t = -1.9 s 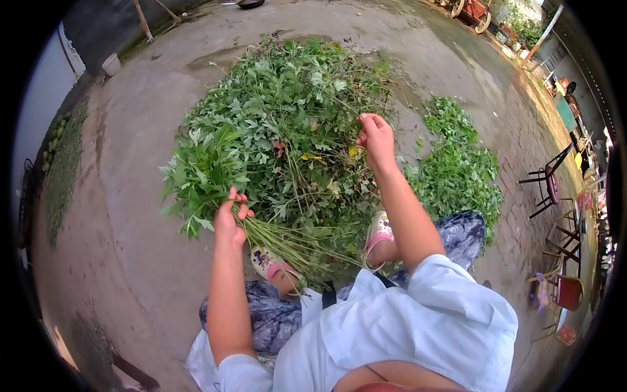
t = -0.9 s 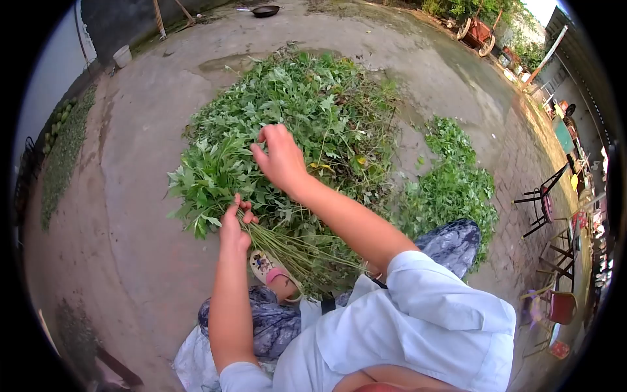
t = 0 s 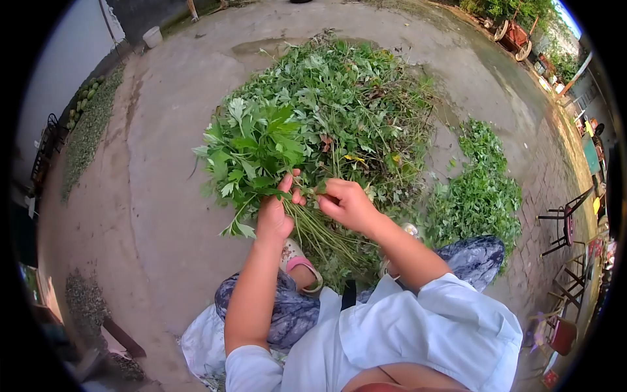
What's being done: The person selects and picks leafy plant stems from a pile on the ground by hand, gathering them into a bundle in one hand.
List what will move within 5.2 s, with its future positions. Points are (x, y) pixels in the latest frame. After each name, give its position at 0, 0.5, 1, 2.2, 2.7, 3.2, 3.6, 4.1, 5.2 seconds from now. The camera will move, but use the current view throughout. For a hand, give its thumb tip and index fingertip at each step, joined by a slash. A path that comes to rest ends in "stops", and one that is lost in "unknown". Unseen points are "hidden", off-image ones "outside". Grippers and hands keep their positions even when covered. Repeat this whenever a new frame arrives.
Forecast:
bundle of leafy green stems: (263, 165) (270, 165) (232, 166) (250, 173) (246, 173) (252, 162) (232, 160) (196, 167) (228, 160)
long leafy stem: hidden hidden hidden hidden hidden (358, 95) (389, 13) (361, 163) (299, 194)
left hand: (288, 177)/(294, 175) (302, 184)/(301, 185) (256, 174)/(261, 179) (272, 186)/(275, 185) (267, 186)/(271, 189) (278, 173)/(279, 177) (254, 167)/(258, 176) (210, 163)/(223, 155) (249, 171)/(253, 187)
right hand: (323, 198)/(318, 192) (306, 201)/(309, 191) (406, 224)/(409, 217) (324, 166)/(321, 150) (372, 118)/(376, 105) (378, 114)/(378, 109) (444, 129)/(443, 118) (459, 207)/(459, 210) (334, 196)/(339, 193)

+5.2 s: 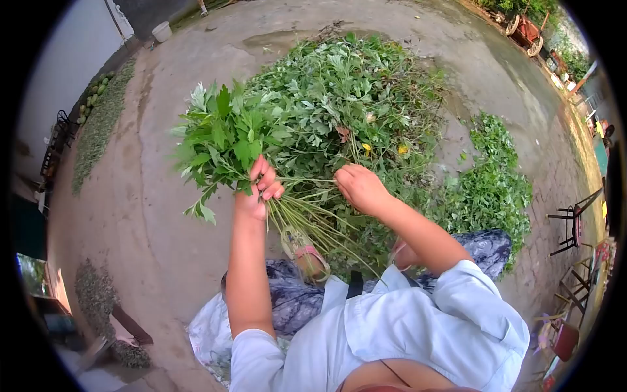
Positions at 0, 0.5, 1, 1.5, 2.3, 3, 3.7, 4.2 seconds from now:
bundle of leafy green stems: (235, 147) (294, 145) (299, 157) (208, 172) (230, 154) (249, 150) (224, 152) (236, 148)
long leafy stem: (304, 180) (339, 176) (372, 202) (351, 209) hidden hidden hidden hidden
pale-leaved stem: hidden hidden hidden hidden (341, 96) (408, 60) (292, 159) (300, 153)
left hand: (256, 157)/(259, 173) (326, 182)/(331, 170) (311, 182)/(307, 201) (219, 175)/(221, 191) (248, 163)/(251, 177) (265, 159)/(269, 172) (238, 153)/(252, 162) (254, 158)/(266, 162)
right hand: (339, 183)/(344, 180) (340, 188)/(345, 181) (417, 204)/(424, 201) (526, 197)/(530, 200) (349, 108)/(353, 112) (409, 85)/(401, 85) (368, 189)/(356, 194) (321, 165)/(312, 146)

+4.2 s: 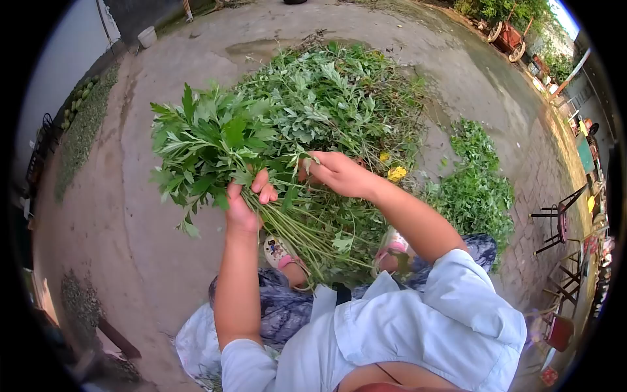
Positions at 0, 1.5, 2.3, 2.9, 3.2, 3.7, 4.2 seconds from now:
bundle of leafy green stems: (220, 157) (250, 155) (258, 151) (242, 157) (224, 166) (242, 153) (220, 155)
pale-leaved stem: (284, 162) (323, 202) (311, 202) hidden hidden hidden hidden
leafy green stem: hidden hidden hidden (345, 97) (302, 125) (285, 160) (291, 198)
left hand: (238, 167)/(250, 171) (260, 170)/(271, 174) (291, 176)/(296, 171) (262, 172)/(270, 179) (238, 164)/(254, 156) (255, 168)/(263, 186) (233, 168)/(241, 187)
right hand: (305, 173)/(296, 155) (389, 177)/(368, 182) (304, 210)/(295, 179) (371, 123)/(369, 115) (376, 154)/(367, 144) (322, 205)/(314, 152) (332, 198)/(331, 192)

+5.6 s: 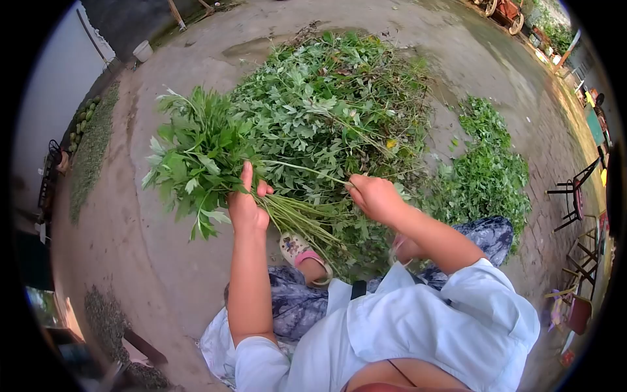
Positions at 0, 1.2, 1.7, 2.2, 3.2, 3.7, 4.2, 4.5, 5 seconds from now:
bundle of leafy green stems: (211, 165) (223, 173) (222, 174) (216, 182) (224, 184) (219, 177) (246, 161) (237, 166) (219, 165)
left hand: (245, 162)/(251, 163) (248, 174)/(253, 172) (246, 173)/(253, 168) (234, 178)/(240, 173) (255, 178)/(262, 175) (248, 176)/(255, 173) (276, 177)/(287, 170) (263, 183)/(273, 173) (254, 169)/(255, 172)
right hand: (350, 189)/(357, 187) (397, 163)/(390, 159) (469, 161)/(465, 155) (353, 233)/(345, 232) (373, 221)/(372, 213) (446, 203)/(445, 201) (297, 184)/(290, 176) (344, 188)/(347, 185) (352, 97)/(349, 94)

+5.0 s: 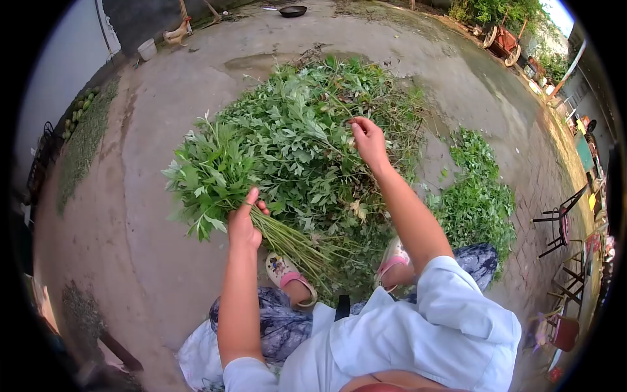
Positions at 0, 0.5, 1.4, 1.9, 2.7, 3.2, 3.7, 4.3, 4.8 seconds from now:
bundle of leafy green stems: (218, 181) (231, 179) (211, 176) (216, 176) (233, 176) (254, 171) (251, 168) (254, 171) (208, 185)
silvery leafy stem: (318, 127) (319, 135) (296, 171) (299, 192) (303, 161) (301, 189) (312, 208) (304, 185) (287, 219)
left hand: (253, 189)/(253, 192) (256, 185)/(265, 184) (230, 173)/(243, 149) (230, 178)/(247, 160) (250, 180)/(265, 174) (275, 186)/(282, 198) (263, 179)/(266, 193) (286, 192)/(291, 189) (231, 193)/(238, 205)
right hand: (353, 126)/(351, 123) (344, 165)/(352, 163) (371, 206)/(362, 199) (387, 217)/(378, 212) (319, 186)/(310, 172) (311, 209)/(305, 198) (342, 216)/(328, 177) (314, 194)/(310, 181) (336, 148)/(335, 144)

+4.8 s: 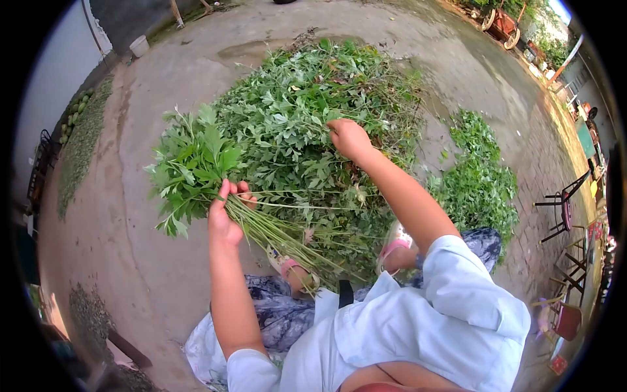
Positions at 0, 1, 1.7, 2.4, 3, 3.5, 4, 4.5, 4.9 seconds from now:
bundle of leafy green stems: (201, 174) (227, 160) (233, 155) (256, 151) (246, 151) (262, 147) (228, 155) (248, 150) (248, 152)
broad-leaved stem: hidden (349, 119) (334, 113) (311, 139) (318, 121) (304, 161) (306, 185) (309, 205) (310, 206)
left hand: (225, 180)/(232, 193) (248, 171)/(253, 181) (259, 167)/(266, 177) (284, 165)/(293, 174) (266, 160)/(277, 168) (282, 172)/(296, 177) (246, 168)/(251, 178) (263, 176)/(266, 189) (265, 176)/(266, 189)
right hand: (332, 130)/(331, 126) (373, 120)/(373, 112) (357, 139)/(356, 133) (337, 161)/(326, 155) (352, 156)/(348, 143) (332, 194)/(329, 184) (364, 194)/(365, 179) (320, 190)/(316, 182) (337, 170)/(332, 171)

